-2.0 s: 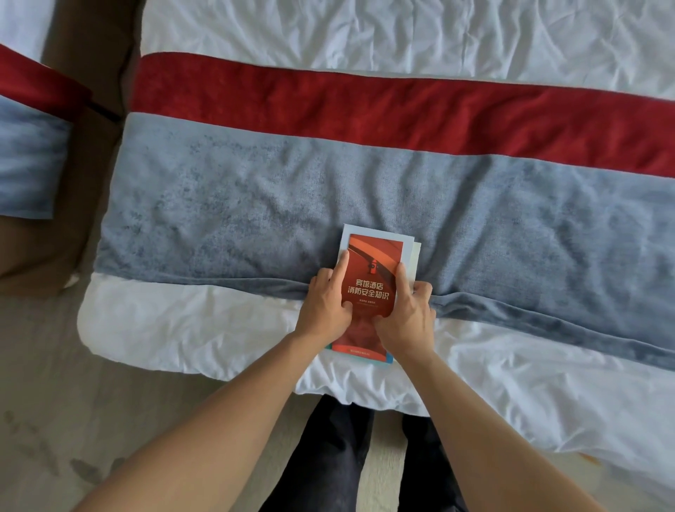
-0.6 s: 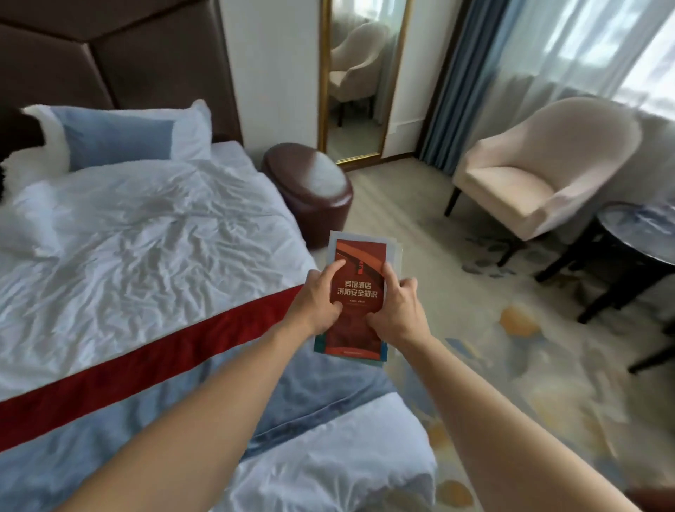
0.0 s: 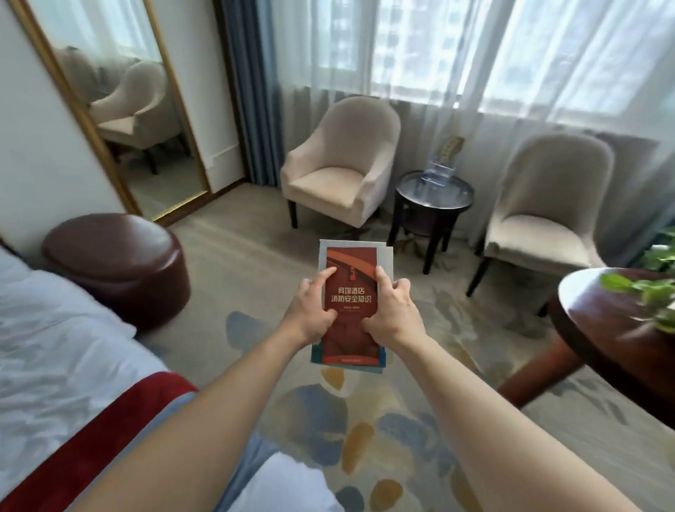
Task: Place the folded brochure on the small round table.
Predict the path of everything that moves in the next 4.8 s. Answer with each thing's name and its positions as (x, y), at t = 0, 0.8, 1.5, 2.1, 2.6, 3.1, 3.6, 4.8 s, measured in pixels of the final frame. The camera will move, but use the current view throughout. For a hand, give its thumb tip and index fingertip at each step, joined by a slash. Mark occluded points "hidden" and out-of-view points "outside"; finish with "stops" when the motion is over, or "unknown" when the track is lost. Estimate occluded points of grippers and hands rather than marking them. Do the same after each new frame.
stack of booklets with red brochure on top: (351, 305) (463, 206) (457, 169) (444, 148) (443, 146) (431, 167) (429, 186) (431, 181)
left hand: (338, 305)/(337, 264) (452, 203)/(457, 179) (447, 168)/(451, 151) (438, 148)/(440, 134) (438, 144)/(438, 134) (424, 167)/(428, 160) (423, 186)/(427, 180) (425, 178)/(424, 177)
right hand: (367, 315)/(383, 264) (471, 212)/(488, 185) (462, 174)/(474, 154) (448, 151)/(459, 135) (445, 148)/(453, 136) (434, 169)/(442, 161) (432, 189)/(439, 183) (436, 181)/(444, 182)

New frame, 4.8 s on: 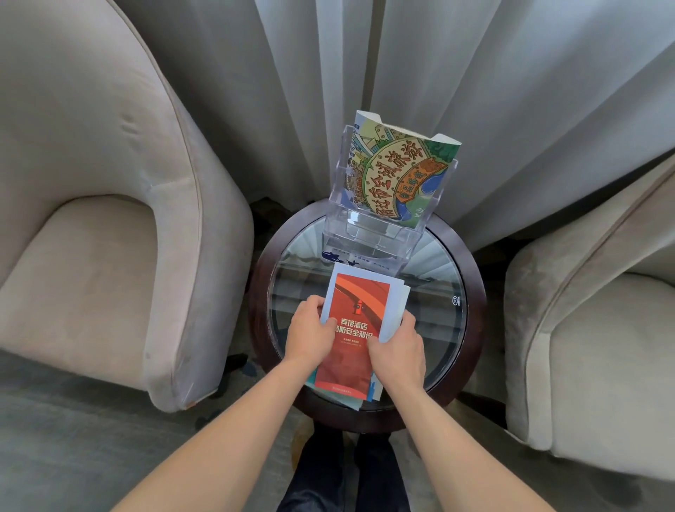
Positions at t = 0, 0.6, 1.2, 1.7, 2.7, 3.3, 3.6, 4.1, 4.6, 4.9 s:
stack of booklets with red brochure on top: (354, 334) (370, 239) (393, 161) (385, 181) (383, 208) (384, 207) (383, 206) (381, 205) (386, 203) (387, 204)
left hand: (333, 314)/(330, 306) (346, 213)/(340, 207) (361, 135)/(360, 122) (353, 160)/(356, 149) (362, 188)/(352, 179) (366, 180)/(352, 168) (367, 178)/(353, 173) (366, 190)/(347, 187) (374, 203)/(360, 184) (375, 210)/(361, 188)
right hand: (372, 333)/(396, 315) (393, 233)/(428, 216) (428, 154)/(462, 145) (421, 177)/(441, 174) (429, 192)/(436, 197) (433, 195)/(428, 198) (440, 194)/(441, 184) (422, 223)/(424, 214) (399, 224)/(412, 199) (407, 224)/(415, 198)

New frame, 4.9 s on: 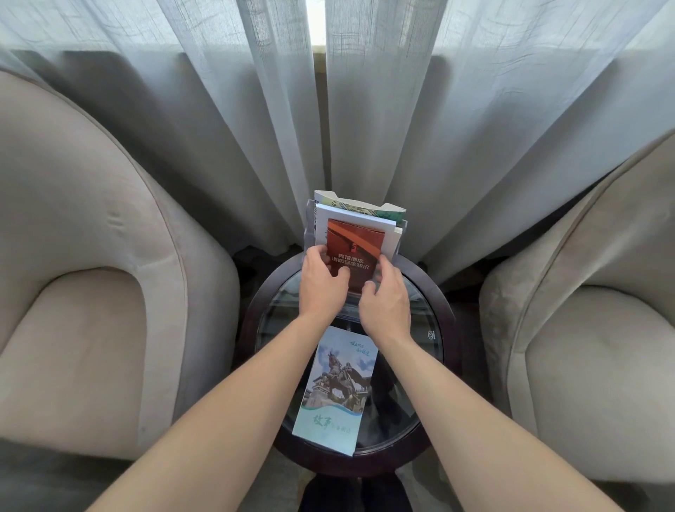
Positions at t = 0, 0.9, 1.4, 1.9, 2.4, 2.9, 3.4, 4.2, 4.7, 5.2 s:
light blue brochures with horse statue picture: (337, 387) (341, 387) (338, 388) (343, 372) (333, 332) (342, 338) (346, 323) (347, 260) (341, 276) (343, 279)
left hand: (343, 268)/(329, 249) (322, 369)/(307, 347) (320, 364)/(322, 353) (313, 356)/(324, 342) (303, 321)/(306, 317) (307, 339)/(318, 327) (309, 317)/(320, 316) (306, 242)/(320, 243) (307, 264)/(319, 270) (311, 274)/(310, 255)
right hand: (372, 279)/(377, 253) (365, 383)/(366, 374) (358, 383)/(364, 369) (365, 372)/(368, 367) (362, 334)/(366, 335) (367, 345)/(365, 341) (380, 327)/(374, 330) (383, 270)/(382, 272) (374, 288)/(373, 288) (368, 297)/(370, 293)

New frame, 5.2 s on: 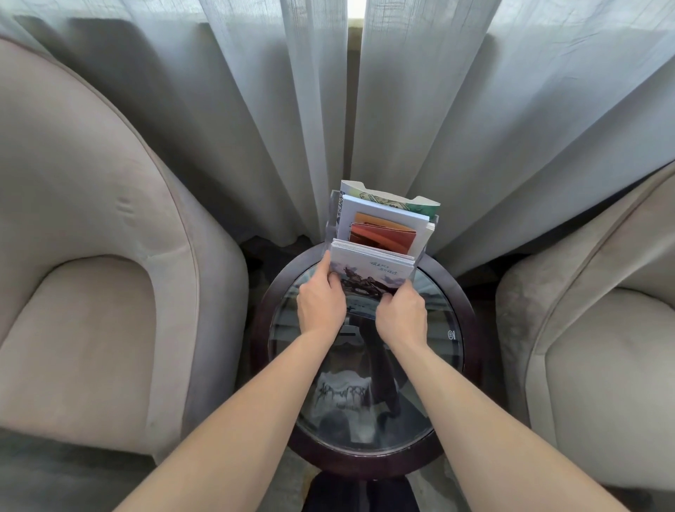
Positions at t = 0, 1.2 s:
left hand: (332, 270)/(330, 249) (342, 257)/(339, 230)
right hand: (391, 295)/(393, 291) (399, 283)/(415, 250)

